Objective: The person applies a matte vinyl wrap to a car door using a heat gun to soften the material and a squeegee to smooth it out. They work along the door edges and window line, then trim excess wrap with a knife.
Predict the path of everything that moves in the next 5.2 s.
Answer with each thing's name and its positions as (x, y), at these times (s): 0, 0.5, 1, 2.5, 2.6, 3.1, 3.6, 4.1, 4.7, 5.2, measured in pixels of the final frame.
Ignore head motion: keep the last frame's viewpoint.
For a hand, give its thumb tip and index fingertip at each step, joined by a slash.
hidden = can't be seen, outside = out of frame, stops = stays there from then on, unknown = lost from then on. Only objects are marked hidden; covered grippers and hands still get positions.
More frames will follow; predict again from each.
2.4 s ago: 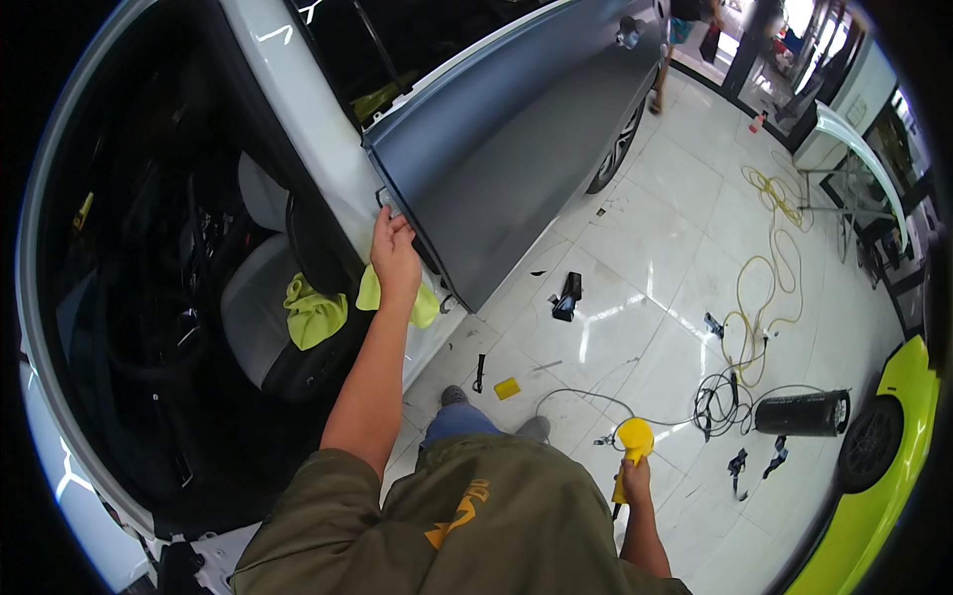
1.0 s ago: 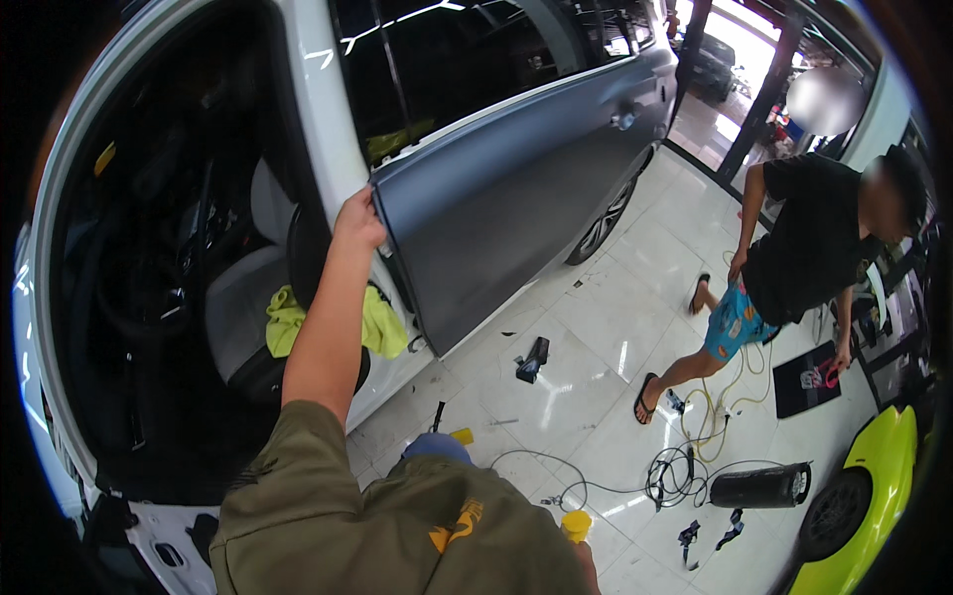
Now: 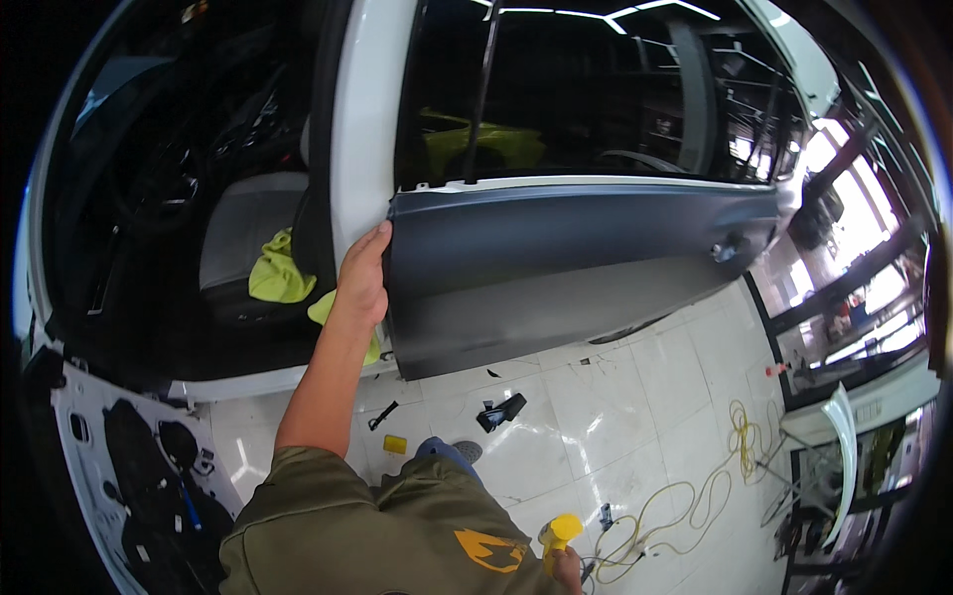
yellow heat gun: (561, 534) (564, 520) (526, 564) (487, 571) (483, 571) (474, 581) (469, 573) (482, 565) (483, 559) (487, 554)
left hand: (384, 221)/(405, 219) (386, 201)/(397, 198) (381, 199)/(377, 186) (422, 232)/(428, 214) (424, 229)/(436, 214) (414, 238)/(411, 201) (417, 232)/(409, 202) (415, 226)/(418, 199) (407, 235)/(420, 207) (409, 232)/(426, 214)
right hand: (558, 552)/(560, 549) (563, 539)/(565, 534) (522, 573)/(525, 572) (475, 586)/(478, 587) (472, 586)/(478, 585) outside/(468, 594) (453, 591)/(453, 593) (470, 579)/(470, 581) (475, 572)/(474, 572) (479, 569)/(480, 567)

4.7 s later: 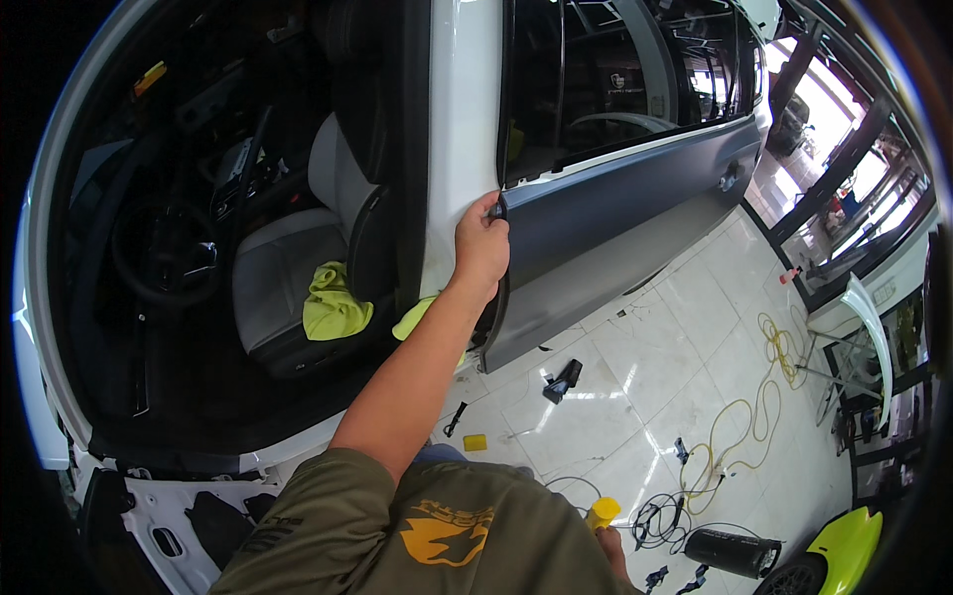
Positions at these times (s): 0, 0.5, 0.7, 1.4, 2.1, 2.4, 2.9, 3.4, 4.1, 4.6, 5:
yellow heat gun: (602, 515) (605, 508) (607, 511) (584, 531) (584, 519) (595, 537) (638, 496) (565, 435) (515, 542) outside (531, 591)
left hand: (504, 228)/(502, 201) (507, 224)/(512, 206) (502, 228)/(513, 216) (482, 212)/(488, 224) (460, 195)/(470, 204) (455, 200)/(463, 204) (478, 275)/(476, 266) (484, 551)/(481, 547) outside outside outside
right hand: (599, 529)/(597, 531) (603, 525)/(602, 523) (606, 526)/(605, 527) (577, 541)/(577, 545) (578, 531)/(577, 534) (587, 546)/(587, 549) (634, 513)/(634, 510) (580, 443)/(581, 444) (521, 541)/(513, 532) outside/(530, 587) (541, 587)/(532, 572)

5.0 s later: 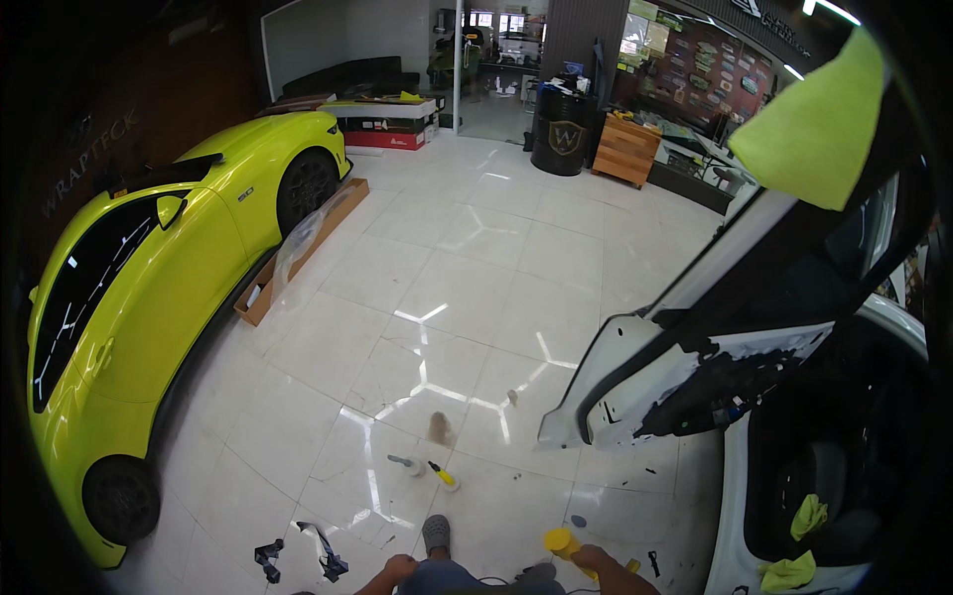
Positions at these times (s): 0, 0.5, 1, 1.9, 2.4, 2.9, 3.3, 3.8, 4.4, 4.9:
yellow heat gun: (561, 543) (592, 561) outside outside outside outside outside outside outside outside
left hand: (419, 564)/(414, 567) (415, 526)/(411, 526) (524, 498)/(523, 498) unknown
right hand: (569, 556)/(579, 556) (593, 574)/(600, 576) outside outside outside outside outside outside outside outside

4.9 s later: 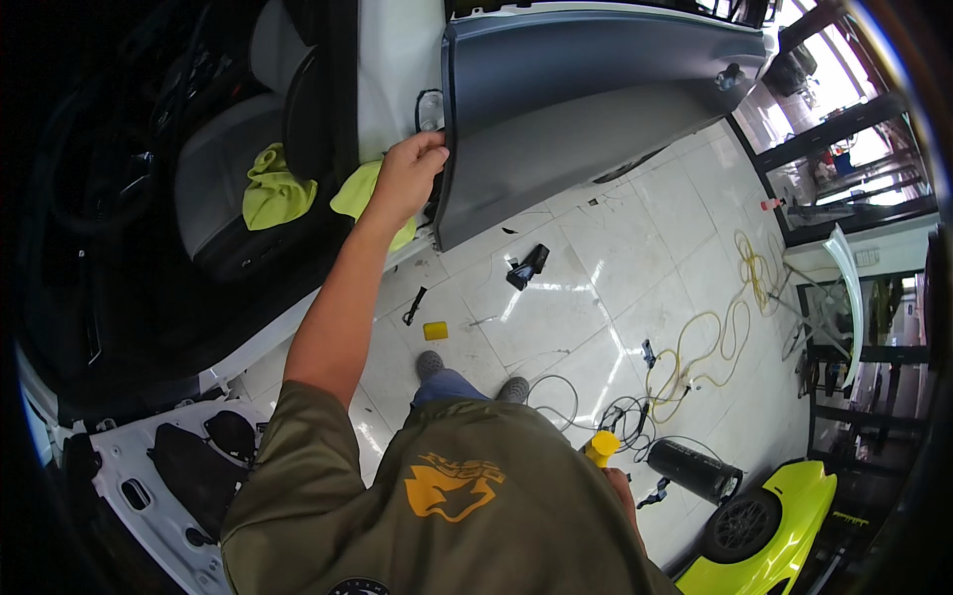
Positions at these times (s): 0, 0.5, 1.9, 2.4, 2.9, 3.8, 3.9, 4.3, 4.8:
yellow heat gun: (600, 449) (609, 443) (633, 425) (659, 401) (714, 310) (749, 250) (750, 242) (742, 224) (738, 204)
matte grey wrapped car door: (588, 97) (588, 97) (588, 97) (588, 97) (588, 97) (588, 97) (588, 97) (610, 57) (659, 68)
left hand: (444, 149)/(453, 143) (434, 103)/(448, 101) (363, 49)/(373, 52) (451, 61)/(417, 39) (674, 82)/(667, 58) (759, 83)/(761, 77) (762, 96)/(763, 92) (726, 105)/(717, 98) (734, 124)/(725, 115)
right hand: (602, 471)/(602, 478) (611, 463)/(610, 468) (632, 437)/(630, 443) (661, 411)/(659, 419) (719, 318)/(717, 327) (755, 254)/(755, 263) (756, 246)/(756, 254) (747, 226)/(748, 234) (744, 206)/(744, 212)

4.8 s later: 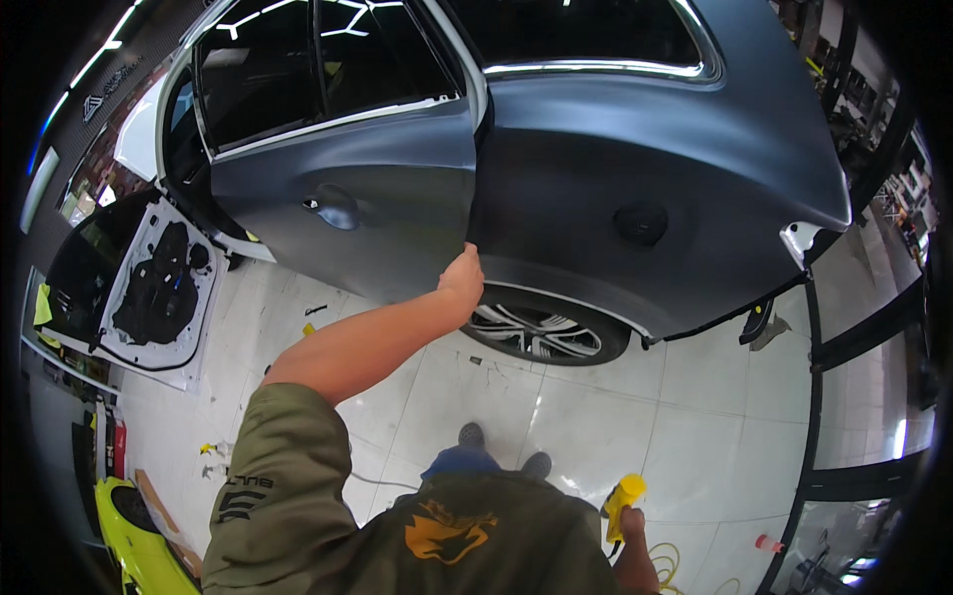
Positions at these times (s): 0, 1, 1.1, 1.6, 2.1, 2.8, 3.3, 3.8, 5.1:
yellow heat gun: (624, 498) (638, 486) (657, 477) (666, 416) (668, 165) (634, 393) (496, 402) (413, 339) (356, 327)
matte grey wrapped car door: (343, 186) (340, 178) (340, 178) (355, 172) (359, 175) (361, 200) (417, 204) stops
left hand: (457, 296)/(460, 280) (427, 183)/(424, 175) (421, 159)/(414, 142) (454, 149)/(436, 115) (463, 134)/(460, 104) (426, 129)/(418, 97) (379, 486)/(380, 482) (319, 473)/(328, 478) (338, 356)/(335, 360)
right hand: (625, 506)/(627, 515) (624, 510)/(635, 508) (631, 511)/(647, 507) (576, 477)/(618, 442) (645, 251)/(647, 231) (641, 442)/(639, 432) (504, 414)/(504, 407) (405, 343)/(412, 344) (345, 333)/(344, 323)

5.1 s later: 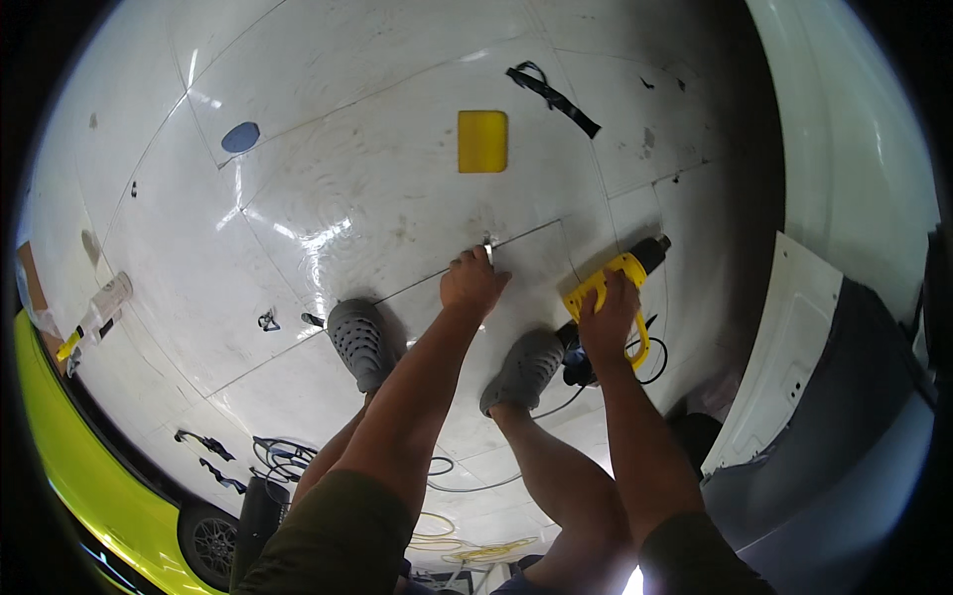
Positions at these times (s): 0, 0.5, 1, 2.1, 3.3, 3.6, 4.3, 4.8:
yellow squeegee: (481, 141) (501, 145) outside hidden hidden hidden hidden hidden
slim metal utility knife: (488, 250) (392, 273) hidden hidden (659, 593) outside hidden hidden
left hand: (502, 273)/(482, 259) (388, 305)/(385, 293) (244, 381)/(251, 352) outside outside/(625, 590) outside/(634, 578) outside outside
right hand: (589, 290)/(610, 265) (499, 160)/(529, 143) outside/(746, 591) unknown

